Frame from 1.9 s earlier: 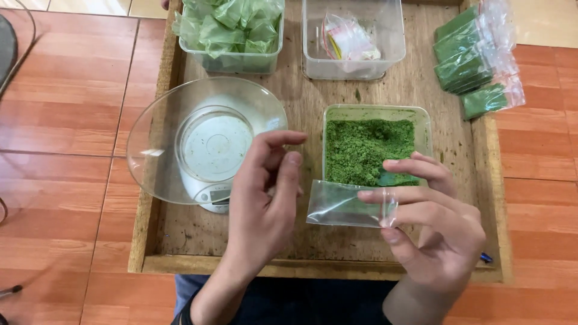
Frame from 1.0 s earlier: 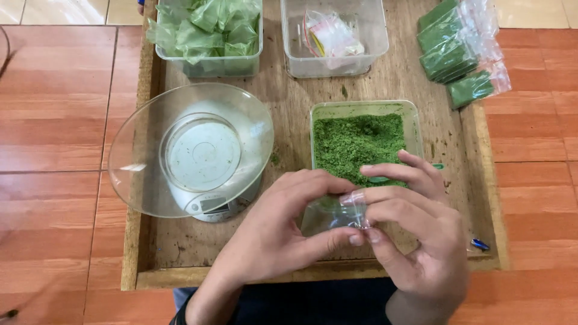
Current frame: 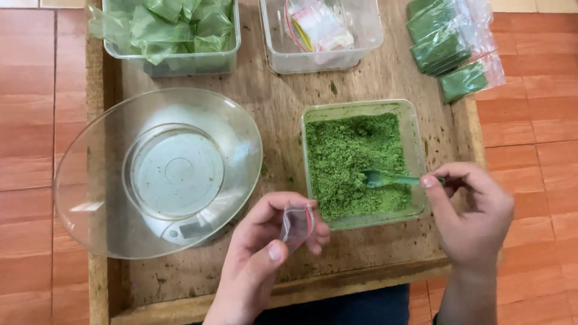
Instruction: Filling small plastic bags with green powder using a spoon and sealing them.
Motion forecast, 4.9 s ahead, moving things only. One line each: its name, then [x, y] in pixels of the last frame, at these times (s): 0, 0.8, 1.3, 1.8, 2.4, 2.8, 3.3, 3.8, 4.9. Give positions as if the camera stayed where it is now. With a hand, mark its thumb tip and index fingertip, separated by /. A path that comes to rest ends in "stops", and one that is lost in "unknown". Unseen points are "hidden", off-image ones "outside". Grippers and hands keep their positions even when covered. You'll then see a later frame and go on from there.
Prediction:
small clear zip bag with red seal: [297, 224] [317, 269] [327, 279] [322, 244] [345, 254] [355, 250] [363, 252] [361, 264] [372, 258]
green plastic spoon: [400, 180] [413, 156] [409, 165] [391, 160] [402, 162] stops
left hand: [280, 247]/[310, 211] [293, 292]/[349, 245] [306, 292]/[353, 262] [300, 258]/[342, 228] [369, 274]/[372, 226] [387, 274]/[377, 234] [396, 284]/[374, 230] [336, 227]/[345, 208] outside/[349, 215]
right hand: [427, 176]/[430, 176] [426, 146]/[420, 146] [424, 161]/[427, 163] [390, 154]/[389, 151] [377, 277]/[370, 262] [375, 271]/[364, 254] [384, 275]/[371, 263] [412, 286]/[395, 278] [415, 280]/[405, 283]

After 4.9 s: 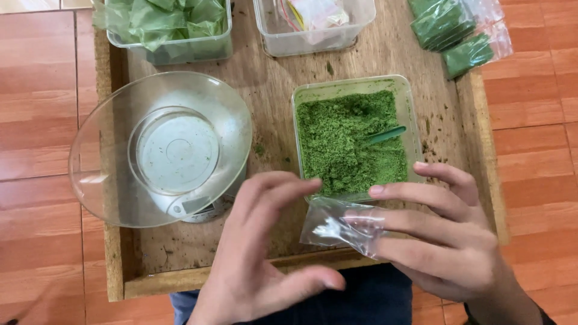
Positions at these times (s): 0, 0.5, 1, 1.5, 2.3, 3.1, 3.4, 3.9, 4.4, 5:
small clear zip bag with red seal: [341, 226] [337, 238] [309, 200] [300, 192] [314, 171] [357, 157] [367, 158] [371, 156] [362, 146] [360, 148]
green plastic spoon: [383, 136] [383, 136] [383, 136] [381, 129] [380, 137] [443, 123] [431, 127] [409, 137] [426, 139] [416, 144]
left hand: [337, 288]/[315, 183] [357, 282]/[361, 211] [325, 229]/[317, 179] [321, 221]/[308, 168] [341, 188]/[320, 149] [379, 169]/[358, 131] [395, 169]/[369, 131] [398, 164]/[380, 126] [387, 158]/[365, 130] [381, 165]/[364, 126]
right hand: [379, 244]/[373, 250] [362, 256]/[350, 250] [420, 135]/[418, 112] [395, 119]/[386, 119] [386, 126]/[379, 124] [478, 98]/[457, 106] [457, 104]/[434, 112] [410, 148]/[408, 141] [447, 119]/[433, 127] [434, 128]/[418, 131]

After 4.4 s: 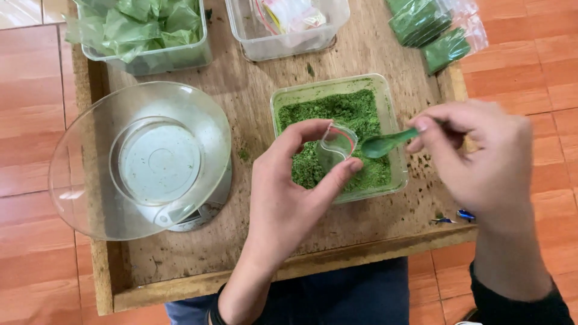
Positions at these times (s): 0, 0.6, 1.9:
small clear zip bag with red seal: [332, 150] [331, 152] [341, 159]
green plastic spoon: [397, 139] [388, 145] [386, 144]
left hand: [357, 161]/[335, 134] [352, 168]/[333, 131] [372, 170]/[352, 132]
right hand: [420, 118]/[407, 127] [407, 127]/[393, 131] [418, 135]/[410, 135]

